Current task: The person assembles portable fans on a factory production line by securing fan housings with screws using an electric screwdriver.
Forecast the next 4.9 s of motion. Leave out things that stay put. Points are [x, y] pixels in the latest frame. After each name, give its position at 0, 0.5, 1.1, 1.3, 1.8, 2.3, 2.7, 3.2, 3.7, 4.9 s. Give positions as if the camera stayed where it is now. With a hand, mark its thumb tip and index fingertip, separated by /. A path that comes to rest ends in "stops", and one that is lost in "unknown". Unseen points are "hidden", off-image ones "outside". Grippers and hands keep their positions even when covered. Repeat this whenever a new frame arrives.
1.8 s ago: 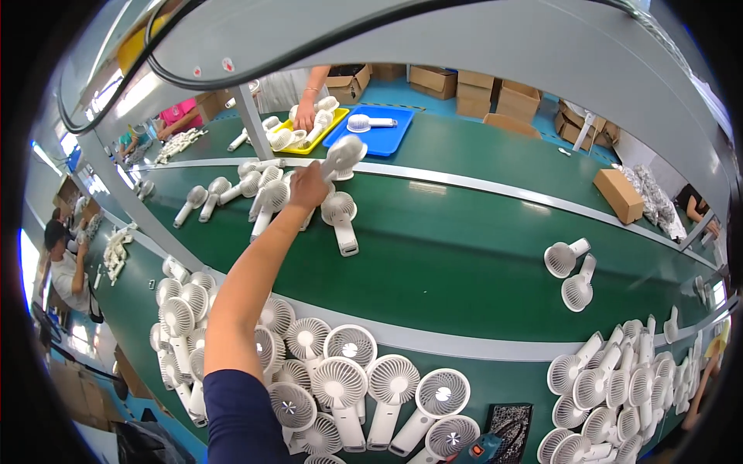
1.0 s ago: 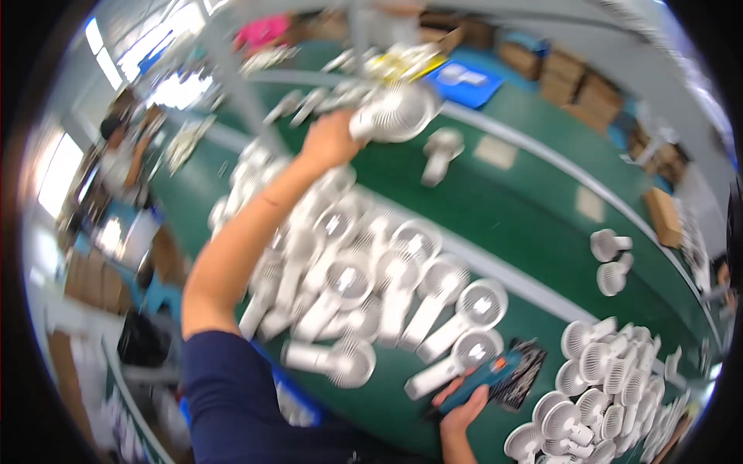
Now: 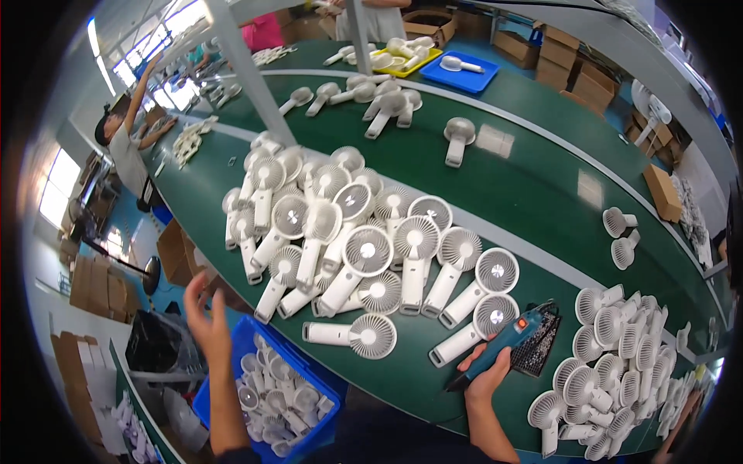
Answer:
teal electric screwdriver: [502, 346] [492, 363] [496, 356] [496, 347] [499, 342] [506, 343] [500, 346] [501, 343] [499, 341] [511, 354]
bunch of white handheld fans: [387, 108] [395, 106] [473, 135] [471, 144] [196, 350] hidden hidden hidden hidden hidden
bunch of white handheld fans: hidden hidden [396, 97] [396, 97] [396, 97] [396, 97] [396, 97] [396, 97] [396, 97] [420, 112]
left hand: [218, 293]/[204, 275] [421, 133]/[400, 121] [476, 166]/[458, 151] [472, 175]/[455, 160] [228, 377]/[215, 368] [312, 449]/[304, 444] outside outside [411, 372]/[423, 348] [408, 137]/[401, 118]
right hand: [510, 347]/[489, 337] [488, 370]/[472, 366] [496, 360]/[477, 358] [495, 354]/[479, 345] [516, 334]/[494, 322] [525, 335]/[502, 324] [521, 337]/[497, 325] [510, 343]/[489, 333] [506, 343]/[488, 334] [509, 360]/[480, 356]

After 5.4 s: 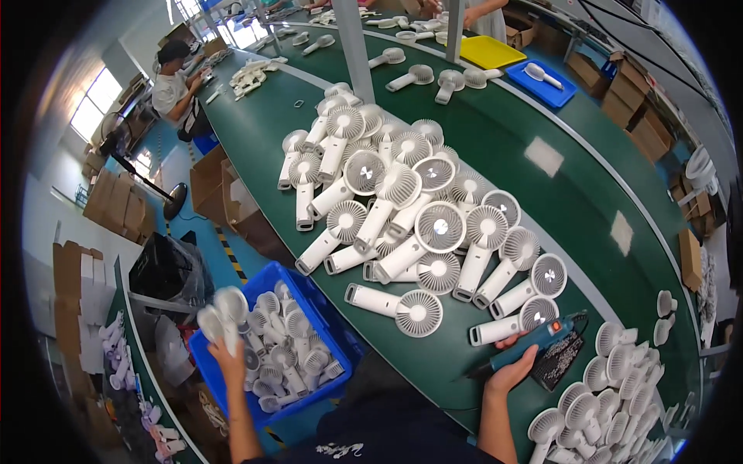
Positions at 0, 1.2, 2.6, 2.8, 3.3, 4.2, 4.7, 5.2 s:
teal electric screwdriver: [528, 345] [539, 355] [520, 344] [518, 350] [523, 366] [506, 367] [506, 340] [510, 326]
bunch of white handheld fans: [432, 80] [449, 88] [411, 164] [425, 157] [425, 157] [425, 157] hidden hidden
white handheld fan: [388, 57] [388, 57] [388, 57] [388, 57] [388, 57] [531, 108] [469, 188] [453, 190]
white handheld fan: [479, 78] [479, 78] [479, 78] [479, 78] [479, 78] [501, 89] [461, 139] [419, 212]
left hand: [239, 344]/[220, 335] [454, 105]/[443, 92] [392, 178]/[378, 151] [404, 112]/[395, 96] [387, 88]/[380, 62] [505, 117]/[507, 101] [414, 187]/[444, 167] [406, 196]/[409, 169]
right hand: [536, 345]/[520, 333] [517, 365]/[504, 354] [522, 348]/[508, 338] [519, 357]/[504, 344] [496, 382]/[482, 369] [481, 365]/[475, 356] [506, 343]/[492, 335] [514, 325]/[498, 320]

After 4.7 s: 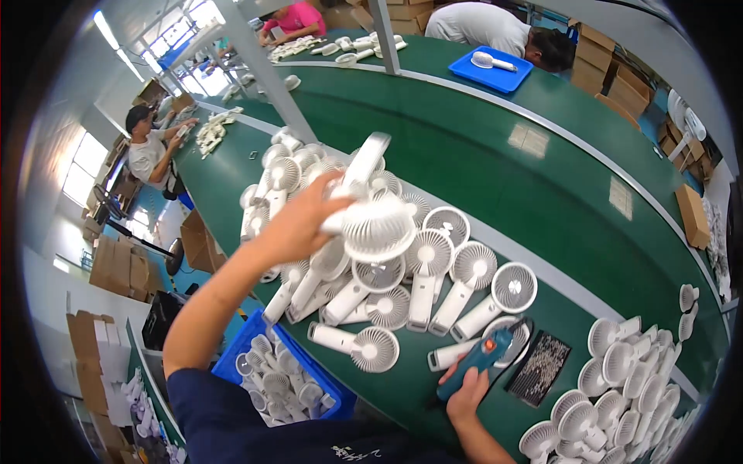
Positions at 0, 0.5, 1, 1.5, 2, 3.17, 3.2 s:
teal electric screwdriver: [476, 362] [477, 347] [477, 348] [499, 366] [517, 434] [526, 434] [531, 442]
white handheld fan: [371, 229] [340, 221] [376, 328] [396, 338] [393, 347] [436, 382] [442, 382]
white handheld fan: [363, 172] [339, 254] [343, 236] stops
white handheld fan: [360, 346] [360, 346] [360, 346] [360, 346] [360, 346] [434, 407] [440, 407]
left hand: [336, 230]/[361, 202] [325, 243]/[321, 217] [357, 336]/[350, 310] [366, 342]/[360, 315] [345, 369]/[362, 351] [416, 427]/[411, 404] [424, 426]/[419, 403]
right hand: [474, 367]/[462, 357] [479, 347]/[465, 342] [480, 346]/[465, 342] [506, 367]/[488, 352] [522, 446]/[506, 417] [530, 434]/[516, 410] [533, 448]/[521, 426]

